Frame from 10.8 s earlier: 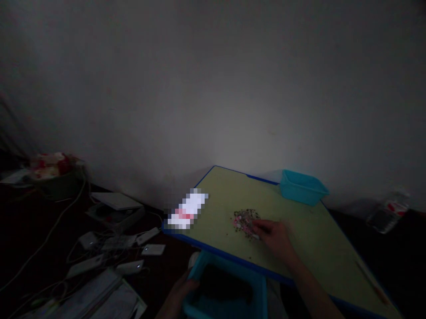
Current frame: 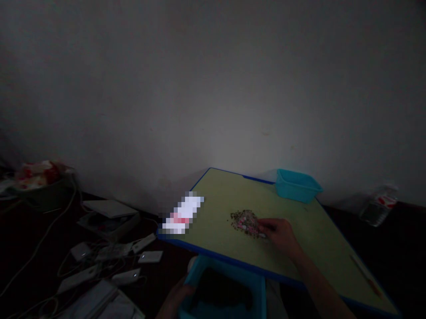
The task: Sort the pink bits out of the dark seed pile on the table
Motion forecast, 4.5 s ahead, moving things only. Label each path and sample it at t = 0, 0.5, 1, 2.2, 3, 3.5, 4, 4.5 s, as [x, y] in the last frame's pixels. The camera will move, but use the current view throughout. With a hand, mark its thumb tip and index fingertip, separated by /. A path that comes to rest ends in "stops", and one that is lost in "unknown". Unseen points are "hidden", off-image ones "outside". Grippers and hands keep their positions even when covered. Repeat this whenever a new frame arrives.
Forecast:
clear plastic packet with pink print: [250, 224] [250, 225] [248, 226] [267, 240] [260, 238] [258, 237] [254, 237] [252, 238]
left hand: [195, 285]/[201, 276] [196, 285]/[198, 278] [196, 285]/[199, 281] [195, 284]/[203, 275] [195, 282]/[204, 271] [197, 282]/[204, 261] [196, 284]/[204, 268] [195, 284]/[203, 273]
right hand: [260, 226]/[254, 223] [259, 228]/[253, 225] [258, 229]/[252, 227] [278, 243]/[274, 241] [271, 240]/[265, 237] [268, 240]/[263, 237] [264, 239]/[259, 236] [262, 239]/[257, 236]

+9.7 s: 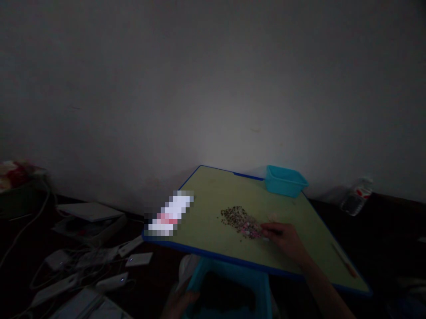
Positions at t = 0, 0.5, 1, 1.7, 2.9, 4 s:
clear plastic packet with pink print: [252, 229] [251, 232] [248, 232] [267, 243] [272, 237] [287, 239]
right hand: [264, 230]/[258, 228] [262, 232]/[256, 230] [259, 233]/[254, 231] [280, 247]/[275, 244] [284, 241]/[279, 238] [298, 245]/[294, 240]

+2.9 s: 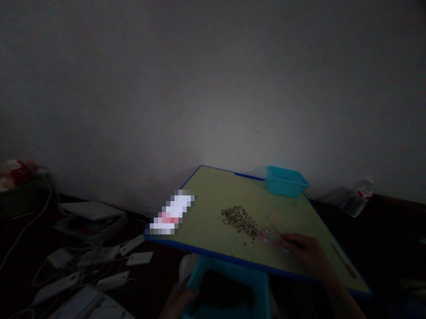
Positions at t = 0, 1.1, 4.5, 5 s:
clear plastic packet with pink print: [272, 237] [287, 240] [256, 225] [282, 236]
right hand: [284, 242]/[280, 239] [298, 245]/[294, 240] [267, 226]/[262, 224] [295, 239]/[291, 238]

